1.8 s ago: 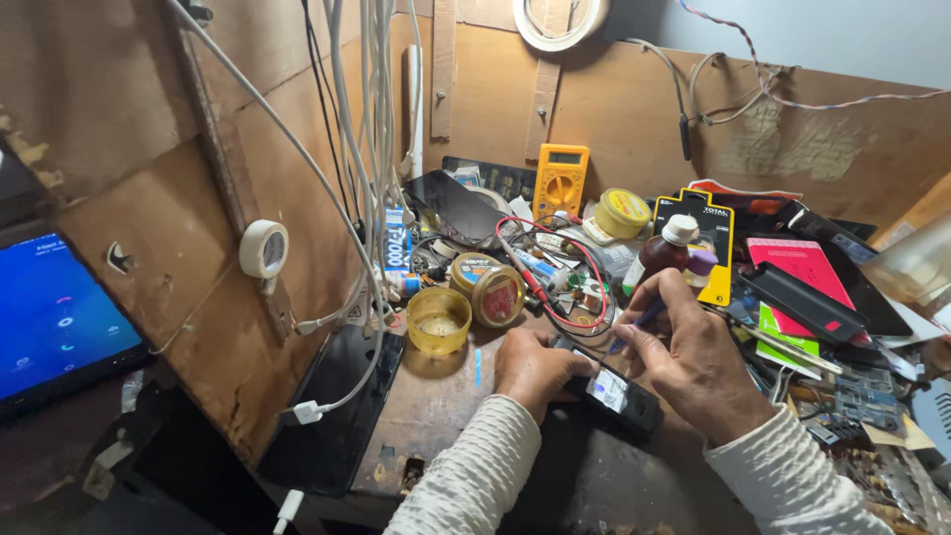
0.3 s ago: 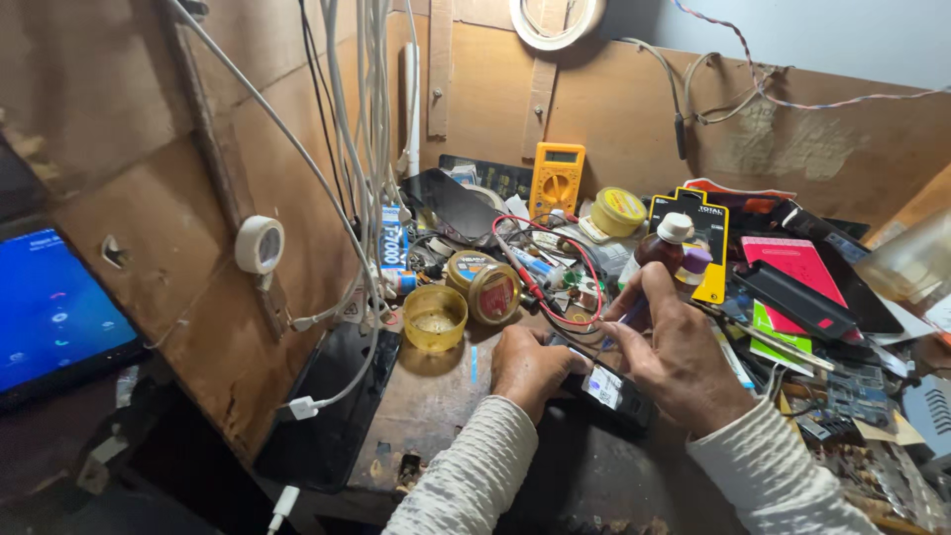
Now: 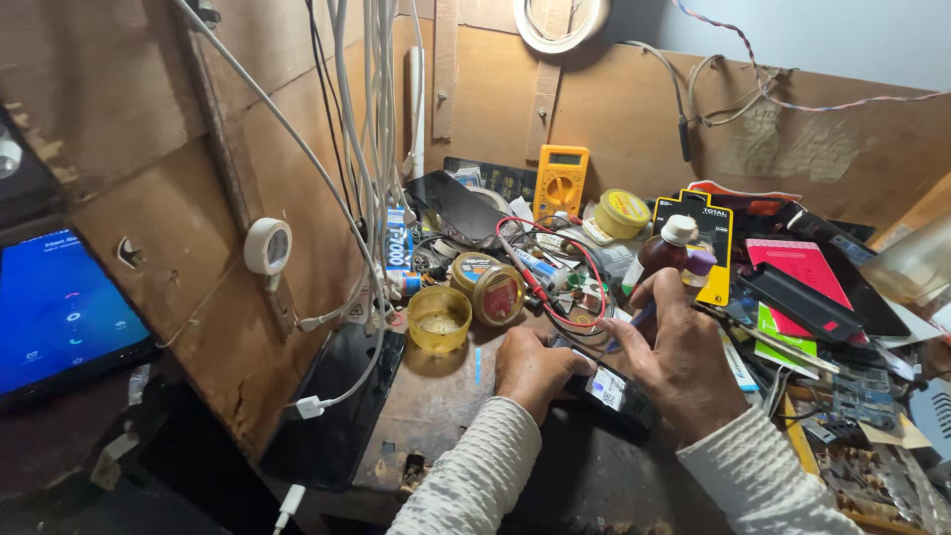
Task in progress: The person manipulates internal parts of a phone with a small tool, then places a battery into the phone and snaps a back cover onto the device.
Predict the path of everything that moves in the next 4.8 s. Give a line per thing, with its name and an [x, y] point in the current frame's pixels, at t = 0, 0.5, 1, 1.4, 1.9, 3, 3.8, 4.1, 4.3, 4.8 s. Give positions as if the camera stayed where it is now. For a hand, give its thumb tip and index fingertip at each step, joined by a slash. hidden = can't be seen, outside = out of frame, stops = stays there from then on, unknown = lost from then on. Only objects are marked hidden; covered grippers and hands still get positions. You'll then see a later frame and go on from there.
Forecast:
small blue screwdriver: [633, 325] [632, 321] [637, 324] [631, 323] [632, 321] [624, 322] [673, 332] [656, 343] [649, 347] [642, 349]
right hand: [610, 321]/[639, 301] [615, 322]/[637, 308] [620, 326]/[636, 303] [610, 321]/[633, 306] [614, 317]/[636, 305] [610, 316]/[631, 301] [669, 317]/[689, 295] [654, 334]/[672, 311] [639, 340]/[654, 313] [632, 343]/[647, 317]

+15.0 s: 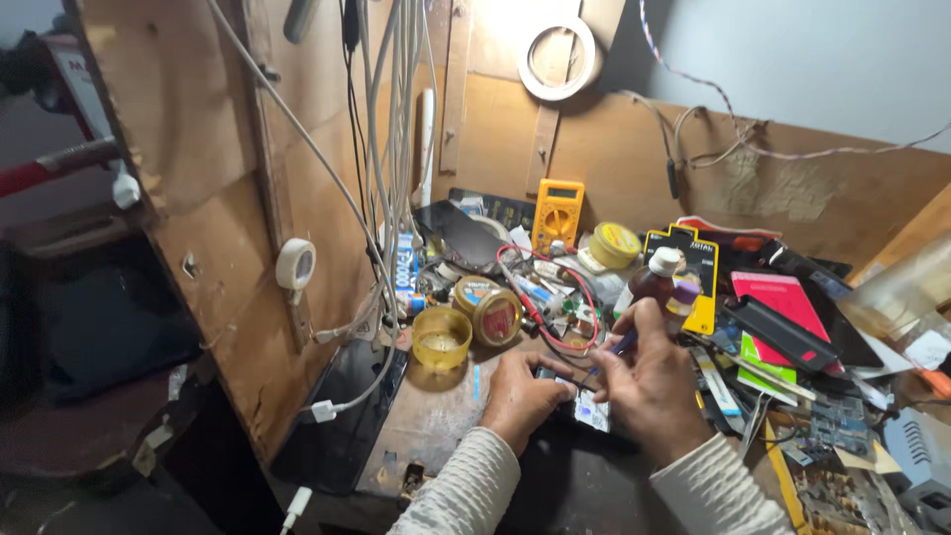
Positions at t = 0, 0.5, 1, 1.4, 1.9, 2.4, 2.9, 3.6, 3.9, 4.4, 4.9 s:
black phone with open back: [591, 409] [588, 399] [589, 401] [591, 403] [592, 400] [593, 403] [592, 405] [597, 376] [589, 374] stops
small blue screwdriver: [617, 348] [623, 347] [623, 349] [621, 345] [621, 343] [623, 345] [765, 325] [692, 370] [704, 363] [713, 372] [681, 368]
left hand: [571, 392]/[564, 376] [570, 385]/[564, 368] [567, 386]/[563, 369] [569, 386]/[562, 370] [571, 383]/[565, 368] [572, 387]/[568, 370] [579, 395]/[563, 375] [590, 386]/[585, 369] stops
right hand: [594, 348]/[619, 333] [598, 341]/[631, 332] [598, 342]/[632, 337] [597, 342]/[623, 334] [594, 336]/[632, 330] [594, 339]/[632, 334] [741, 315]/[755, 303] [670, 377]/[684, 371] [679, 371]/[689, 367] [689, 380]/[698, 370] [665, 378]/[678, 371]

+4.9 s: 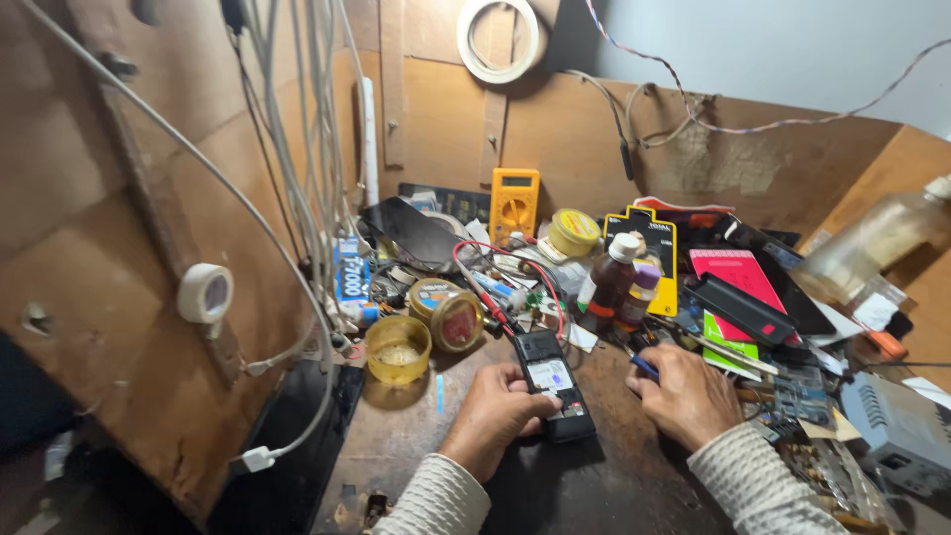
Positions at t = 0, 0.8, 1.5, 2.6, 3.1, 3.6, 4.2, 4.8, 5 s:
black phone with open back: [553, 385] [540, 395] [537, 395] [537, 396] [539, 395] stops
small blue screwdriver: [646, 367] [600, 385] [588, 386] [595, 383] [626, 359] [621, 360] [613, 368] [609, 369] [601, 364]
left hand: [557, 403]/[552, 386] [548, 390]/[538, 369] [545, 390]/[536, 369] [546, 391]/[537, 370] [545, 391]/[538, 371] [553, 395]/[537, 381] [554, 397]/[537, 379] [555, 398]/[541, 379] [556, 396]/[545, 377]
right hand: [631, 380]/[643, 371] [573, 381]/[580, 387] [562, 383]/[574, 384] [563, 386]/[572, 387] [605, 355]/[594, 363] [619, 356]/[623, 343] [608, 363]/[623, 344] [602, 364]/[618, 345] [582, 354]/[601, 344]

